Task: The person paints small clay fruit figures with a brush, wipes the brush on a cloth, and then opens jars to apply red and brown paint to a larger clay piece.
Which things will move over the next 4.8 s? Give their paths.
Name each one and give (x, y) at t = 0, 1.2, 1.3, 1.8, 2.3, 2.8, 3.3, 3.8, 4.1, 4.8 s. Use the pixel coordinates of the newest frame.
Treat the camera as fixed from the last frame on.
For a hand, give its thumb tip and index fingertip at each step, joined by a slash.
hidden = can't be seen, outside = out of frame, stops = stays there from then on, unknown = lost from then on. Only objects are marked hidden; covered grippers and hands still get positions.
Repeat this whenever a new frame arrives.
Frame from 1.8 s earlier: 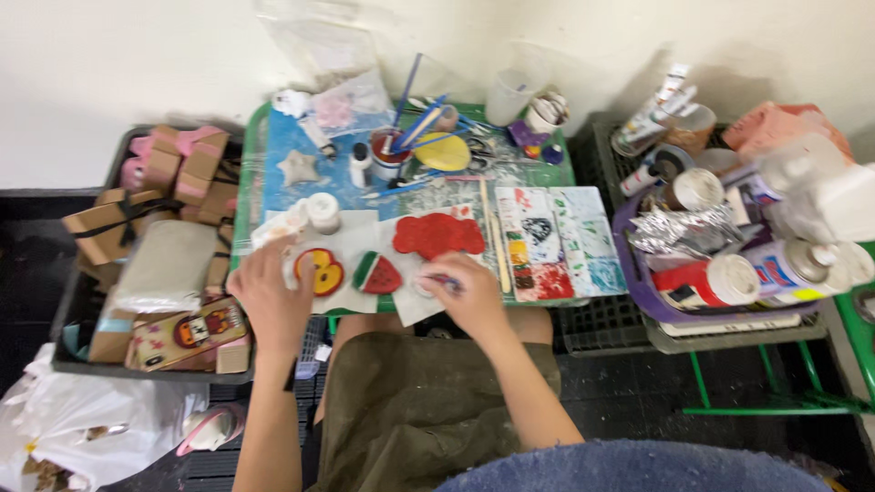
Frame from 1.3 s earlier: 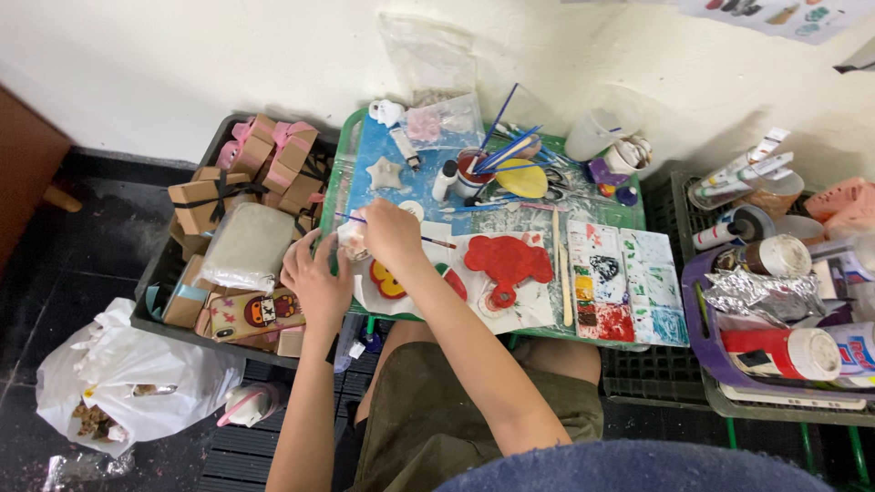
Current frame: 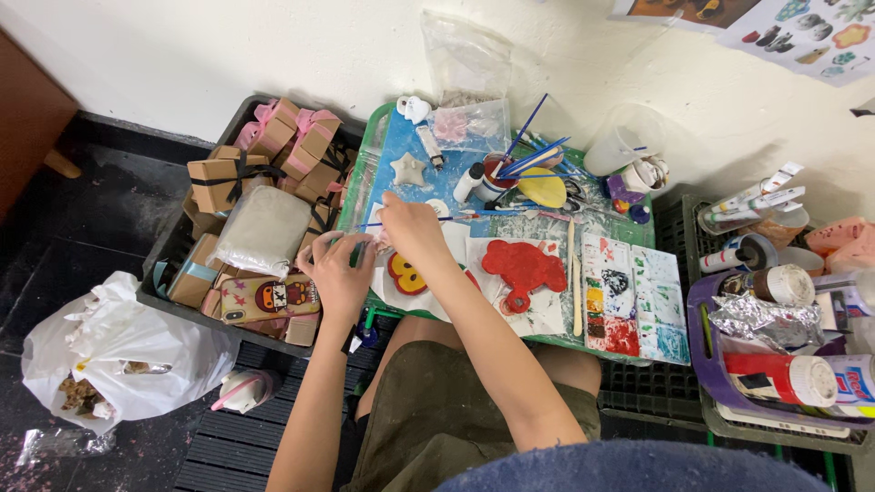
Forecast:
thin blue paintbrush: (407, 221) (506, 274) (513, 283) (581, 362) (601, 422) (516, 333) (495, 324) (499, 324) (514, 351) (544, 401)
red paint jar: (767, 376) (767, 376) (767, 376) (767, 376) (767, 376) (778, 394) (776, 400) (777, 397) (711, 430) (523, 426)
white jar lid: (813, 380) (813, 380) (813, 380) (813, 380) (813, 380) (828, 404) (823, 414) (825, 418) (769, 477) (565, 430)
left hand: (373, 247)/(368, 242) (372, 250)/(365, 235) (371, 250)/(362, 233) (552, 403)/(550, 367) (579, 434)/(570, 425) (500, 356)/(501, 366) (499, 353)/(499, 358) (506, 358)/(496, 361) (534, 388)/(523, 371) (519, 451)/(522, 401)
right hand: (387, 234)/(394, 227) (491, 250)/(479, 252) (506, 255)/(497, 269) (554, 351)/(553, 358) (649, 467)/(659, 416) (778, 390)/(855, 404) (782, 402)/outside (779, 388)/(871, 422) (724, 440)/(810, 466) (550, 421)/(568, 406)

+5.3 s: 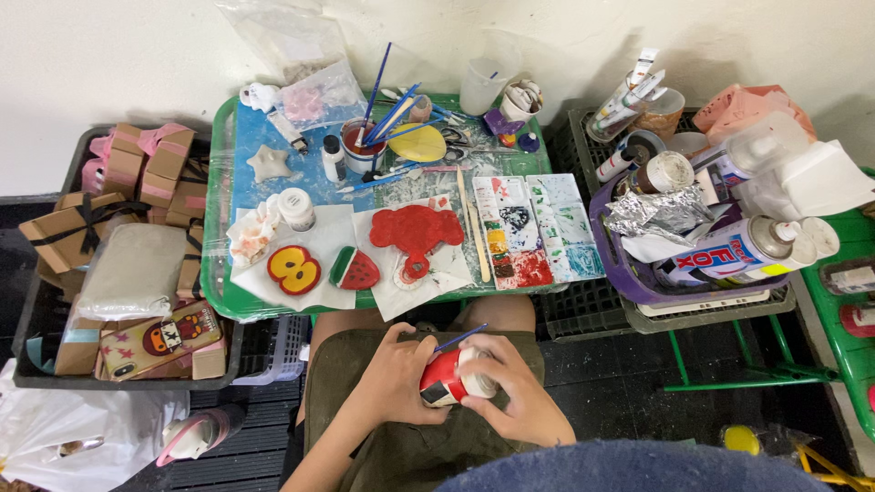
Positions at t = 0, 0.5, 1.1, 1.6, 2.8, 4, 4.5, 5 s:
thin blue paintbrush: (454, 340) (462, 350) (463, 348) (461, 345) (465, 349) (411, 328) (411, 326) (396, 325)
red paint jar: (446, 379) (448, 386) (451, 385) (449, 382) (455, 390) (437, 351) (436, 352) (423, 352)
white jar lid: (477, 373) (480, 385) (484, 382) (483, 379) (491, 385) (681, 301) (627, 279) (563, 238)
left hand: (443, 409)/(432, 352) (440, 412)/(431, 361) (438, 415)/(431, 364) (437, 411)/(429, 362) (442, 420)/(434, 366) (443, 377)/(421, 329) (440, 377)/(416, 333) (430, 378)/(406, 331)
right hand: (462, 404)/(459, 373) (472, 416)/(468, 363) (480, 417)/(471, 366) (485, 409)/(474, 355) (484, 420)/(482, 359) (659, 297)/(711, 300) (605, 283)/(649, 272) (543, 245)/(581, 232)

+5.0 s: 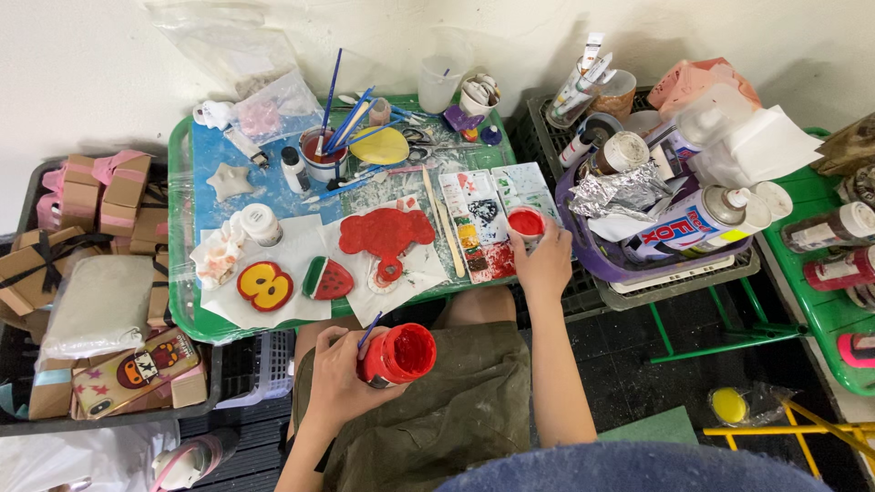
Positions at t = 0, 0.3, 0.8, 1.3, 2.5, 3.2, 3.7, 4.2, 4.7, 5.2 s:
thin blue paintbrush: (368, 332) (372, 332) (420, 319) (550, 312) (518, 358) (496, 359) (502, 355) (494, 343) (558, 291) (551, 294)
red paint jar: (396, 355) (400, 355) (424, 343) (407, 343) (399, 341) (398, 336) (396, 334) (394, 333) (379, 330) (380, 331)
left hand: (409, 380)/(379, 336) (410, 379)/(376, 344) (418, 366)/(403, 317) (405, 369)/(379, 305) (393, 352)/(384, 309) (384, 357)/(389, 306) (372, 351)/(386, 305) (369, 347)/(381, 303) (373, 350)/(360, 303) (375, 351)/(361, 302)
right hand: (510, 234)/(546, 216) (522, 243)/(562, 228) (455, 333)/(458, 310) (598, 309)/(581, 310) (563, 368)/(552, 359) (522, 367)/(514, 365) (530, 352)/(518, 353) (544, 329)/(530, 334) (592, 302)/(581, 299) (574, 305)/(569, 300)

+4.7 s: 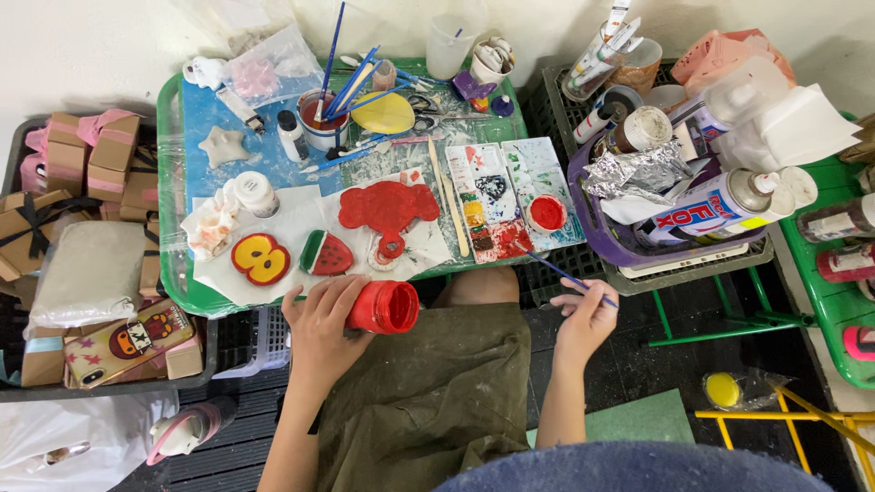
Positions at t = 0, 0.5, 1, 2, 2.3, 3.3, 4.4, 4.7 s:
thin blue paintbrush: (565, 275) (558, 277) (565, 276) (505, 343) (505, 342) (485, 337) (562, 260) (561, 263)
red paint jar: (381, 307) (382, 308) (381, 308) (396, 325) (394, 323) (388, 320) stops
left hand: (374, 327)/(362, 279) (376, 328)/(364, 278) (372, 329)/(364, 279) (379, 339)/(385, 293) (376, 337)/(382, 291) (362, 333)/(375, 289) (361, 331)/(367, 286) (362, 331)/(368, 287)
right hand: (599, 286)/(588, 283) (580, 289)/(575, 284) (585, 298)/(582, 290) (547, 346)/(535, 341) (547, 346)/(536, 342) (525, 328)/(510, 331) (595, 270)/(584, 266) (587, 273)/(578, 268)

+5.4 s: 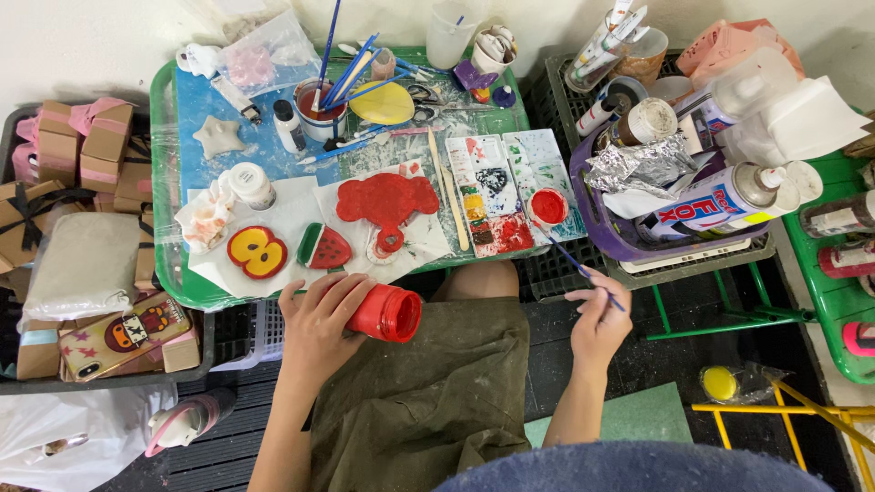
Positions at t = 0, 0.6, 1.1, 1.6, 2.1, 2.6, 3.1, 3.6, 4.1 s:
thin blue paintbrush: (576, 264) (625, 281) (565, 275) (554, 276) (539, 281) (541, 282) (550, 283) (544, 276) (532, 273)
right hand: (600, 286)/(595, 279) (690, 303)/(660, 297) (602, 292)/(594, 287) (575, 290)/(574, 285) (554, 301)/(553, 293) (560, 298)/(557, 296) (577, 297)/(564, 303) (564, 290)/(554, 292) (548, 295)/(552, 289)

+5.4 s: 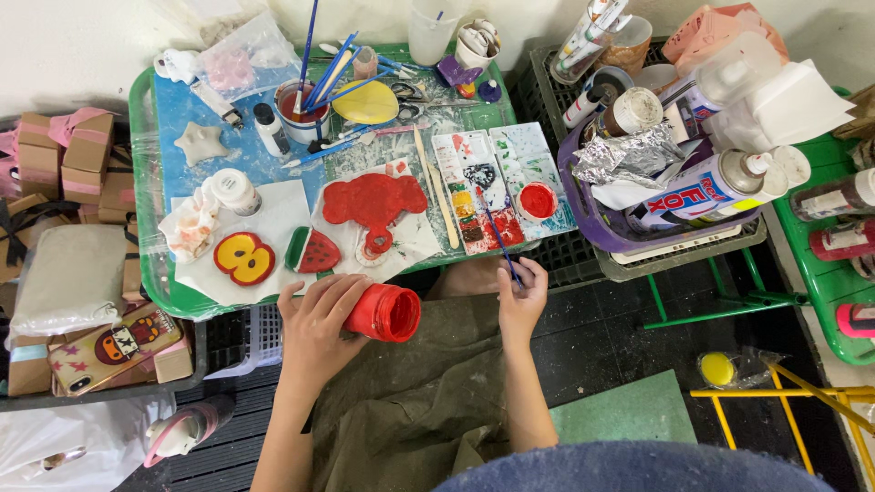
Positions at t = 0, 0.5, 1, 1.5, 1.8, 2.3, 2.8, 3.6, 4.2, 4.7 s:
red paint jar: (381, 312) (380, 312) (389, 308) (388, 322) (403, 305) (418, 313) (451, 310) (488, 321) (495, 316) (499, 320)
white jar lid: (536, 201) (534, 202) (458, 285) (423, 314) (440, 299) (451, 315) (486, 315) (516, 333) (522, 326) (521, 341)
left hand: (371, 326)/(365, 280) (370, 330)/(364, 282) (390, 328)/(369, 279) (394, 352)/(385, 288) (402, 334)/(394, 278) (399, 337)/(417, 287) (431, 333)/(452, 278) (462, 336)/(497, 295) (460, 335)/(497, 291) (482, 313)/(509, 298)
right hand: (504, 271)/(522, 260) (519, 207)/(539, 174) (457, 298)/(477, 269) (425, 347)/(431, 297) (421, 300)/(440, 281) (453, 323)/(460, 285) (491, 337)/(507, 288) (506, 358)/(529, 311) (512, 355)/(534, 301) (536, 319)/(496, 348)

